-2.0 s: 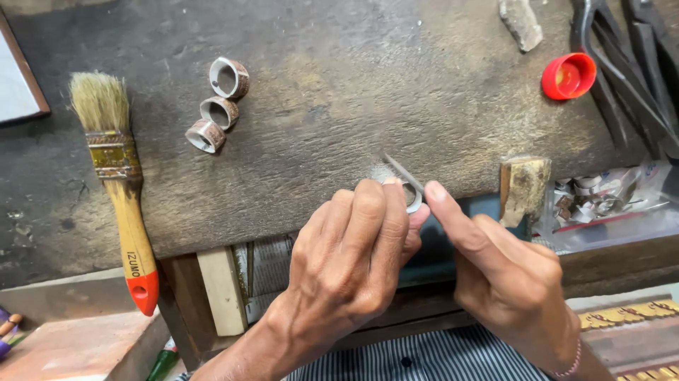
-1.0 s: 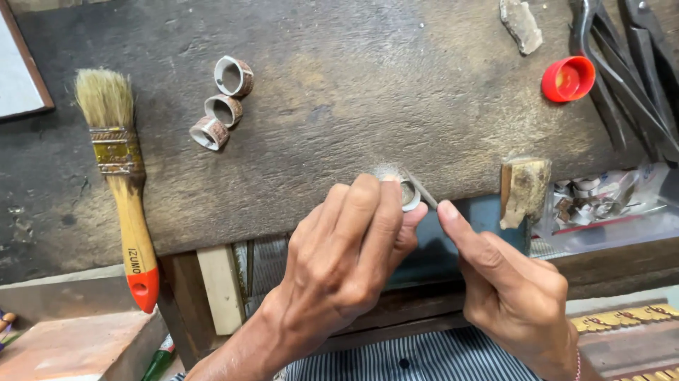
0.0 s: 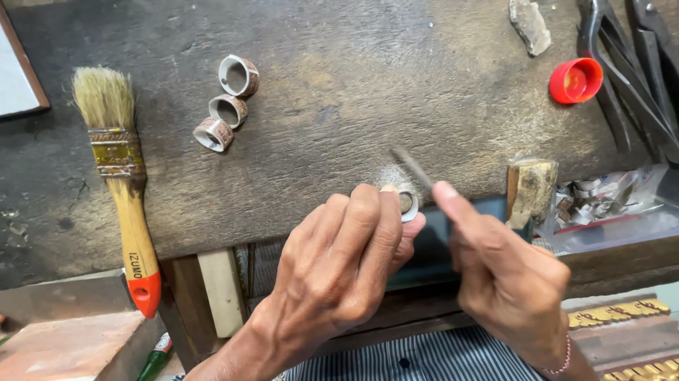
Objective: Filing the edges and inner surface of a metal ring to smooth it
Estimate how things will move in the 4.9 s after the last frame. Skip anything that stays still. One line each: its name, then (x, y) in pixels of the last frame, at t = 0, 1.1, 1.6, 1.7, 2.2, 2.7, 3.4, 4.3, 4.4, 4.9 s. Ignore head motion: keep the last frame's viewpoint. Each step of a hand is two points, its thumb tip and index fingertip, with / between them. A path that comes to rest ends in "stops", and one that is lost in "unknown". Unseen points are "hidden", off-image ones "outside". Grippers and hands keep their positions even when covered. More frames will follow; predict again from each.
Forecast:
slim metal hand file: (425, 180) (420, 197) (418, 195) (414, 192) (434, 205) (433, 207) (402, 173) (405, 173) (416, 176) (434, 186)
right hand: (471, 227)/(446, 193) (455, 251)/(443, 213) (460, 241)/(441, 209) (455, 242)/(435, 208) (472, 252)/(456, 218) (471, 256)/(457, 224) (454, 219)/(429, 190) (455, 222)/(434, 187) (466, 224)/(440, 191) (475, 238)/(458, 201)

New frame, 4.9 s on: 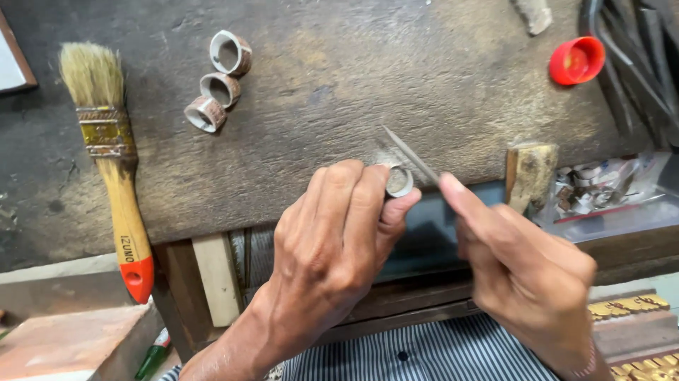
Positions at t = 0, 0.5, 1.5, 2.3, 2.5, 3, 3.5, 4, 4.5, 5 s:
slim metal hand file: (426, 170) (422, 187) (421, 188) (433, 179) (409, 166) (407, 164) (406, 164) (414, 159) (427, 174) (430, 186)
left hand: (408, 202)/(387, 171) (413, 198)/(387, 172) (410, 201)/(387, 177) (409, 198)/(386, 173) (410, 192)/(388, 177) stops
right hand: (467, 222)/(450, 185) (467, 231)/(448, 198) (460, 231)/(443, 200) (475, 220)/(453, 191) (449, 217)/(428, 182) (454, 219)/(434, 182) (453, 215)/(435, 179) (466, 210)/(442, 175) (475, 222)/(454, 188) (479, 231)/(455, 201)

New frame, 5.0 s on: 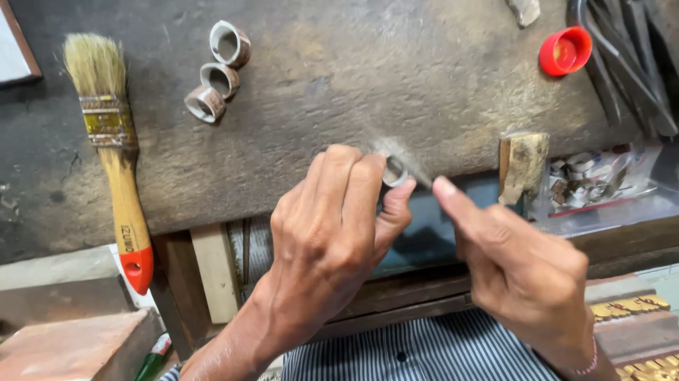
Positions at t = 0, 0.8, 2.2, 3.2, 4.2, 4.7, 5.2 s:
slim metal hand file: (420, 176) (403, 151) (413, 163) (420, 176) (410, 169) (398, 151) (393, 146)
right hand: (468, 219)/(444, 189) (450, 199)/(428, 164) (452, 213)/(436, 174) (464, 218)/(443, 189) (455, 211)/(427, 182) (444, 201)/(422, 164) (441, 192)/(421, 156)

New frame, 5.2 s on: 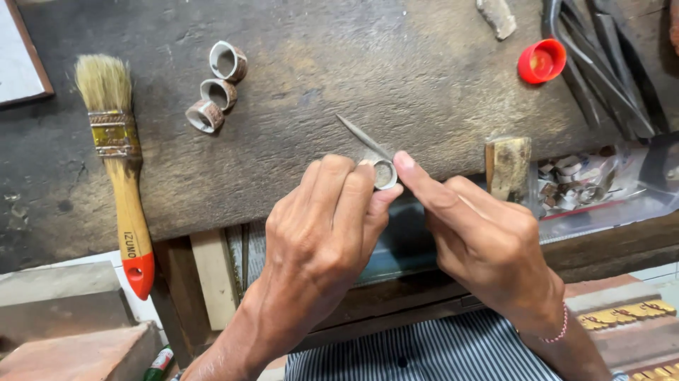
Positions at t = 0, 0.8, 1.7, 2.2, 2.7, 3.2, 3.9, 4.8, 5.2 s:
slim metal hand file: (383, 153) (389, 159) (401, 175) (407, 181) (401, 175) (396, 168) (407, 179) (396, 156) (387, 157)
left hand: (391, 185)/(372, 180) (394, 180)/(375, 184) (394, 179)/(375, 166) (396, 179)/(378, 179) (398, 178)/(378, 171) (399, 176)/(377, 178) (397, 179)/(374, 181) (397, 178)/(374, 182) (393, 175)/(376, 190)
right hand: (429, 196)/(409, 163) (433, 205)/(413, 173) (432, 221)/(422, 186) (446, 219)/(426, 191) (437, 224)/(424, 188) (437, 209)/(419, 180) (448, 223)/(426, 190) (441, 199)/(420, 165) (433, 198)/(411, 168)

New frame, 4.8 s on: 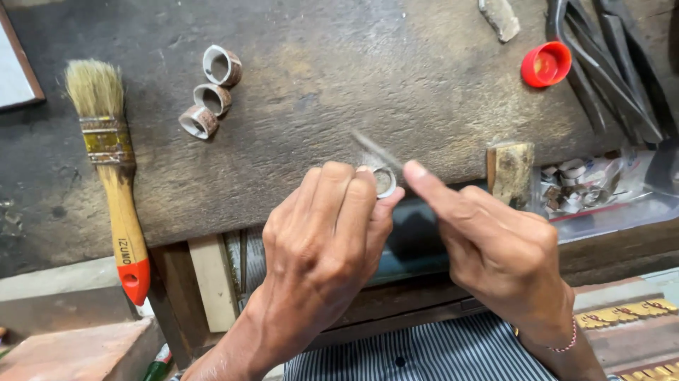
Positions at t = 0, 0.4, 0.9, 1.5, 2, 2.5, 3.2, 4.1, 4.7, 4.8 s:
silver metal ring: (382, 182) (382, 184) (382, 188) (382, 183) (382, 181) (380, 183) (382, 185) (399, 214) (440, 235) (436, 234)
slim metal hand file: (394, 162) (384, 163) (383, 166) (389, 166) (391, 168) (423, 167) (409, 190) (441, 202) (461, 224) (450, 223)
left hand: (393, 187)/(369, 189) (388, 184)/(372, 199) (390, 190)/(371, 201) (390, 187)/(369, 185) (394, 189)/(371, 175) (392, 193)/(370, 179) (395, 192)/(372, 182) (405, 230)/(392, 203) (446, 270)/(439, 238) (441, 269)/(434, 238)
right hand: (439, 206)/(417, 172) (431, 205)/(408, 174) (428, 207)/(408, 175) (427, 218)/(412, 179) (432, 216)/(414, 180) (454, 217)/(445, 179) (450, 234)/(429, 202) (439, 225)/(441, 189) (457, 243)/(460, 228) (454, 243)/(453, 226)

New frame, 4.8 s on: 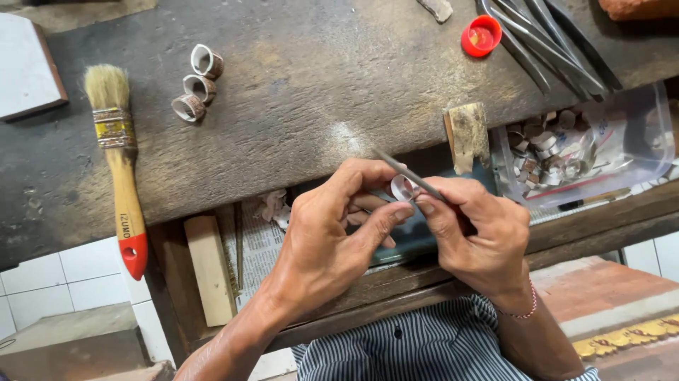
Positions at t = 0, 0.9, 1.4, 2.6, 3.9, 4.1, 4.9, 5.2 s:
silver metal ring: (404, 187) (405, 185) (403, 179) (384, 179) (387, 177) (388, 175) (371, 168) (365, 169)
slim metal hand file: (420, 182) (409, 172) (411, 168) (407, 172) (402, 169) (402, 167) (397, 169) (399, 173)
left hand: (408, 212)/(398, 183) (410, 207)/(401, 181) (407, 205)/(400, 194) (393, 204)/(371, 147) (381, 184)/(380, 150) (382, 185)/(384, 151) (380, 197)/(369, 152) (375, 199)/(356, 160)
right hand: (426, 201)/(424, 185) (427, 192)/(420, 168) (429, 188)/(424, 164) (417, 186)/(414, 180) (417, 186)/(413, 176) (416, 185)/(416, 179) stops

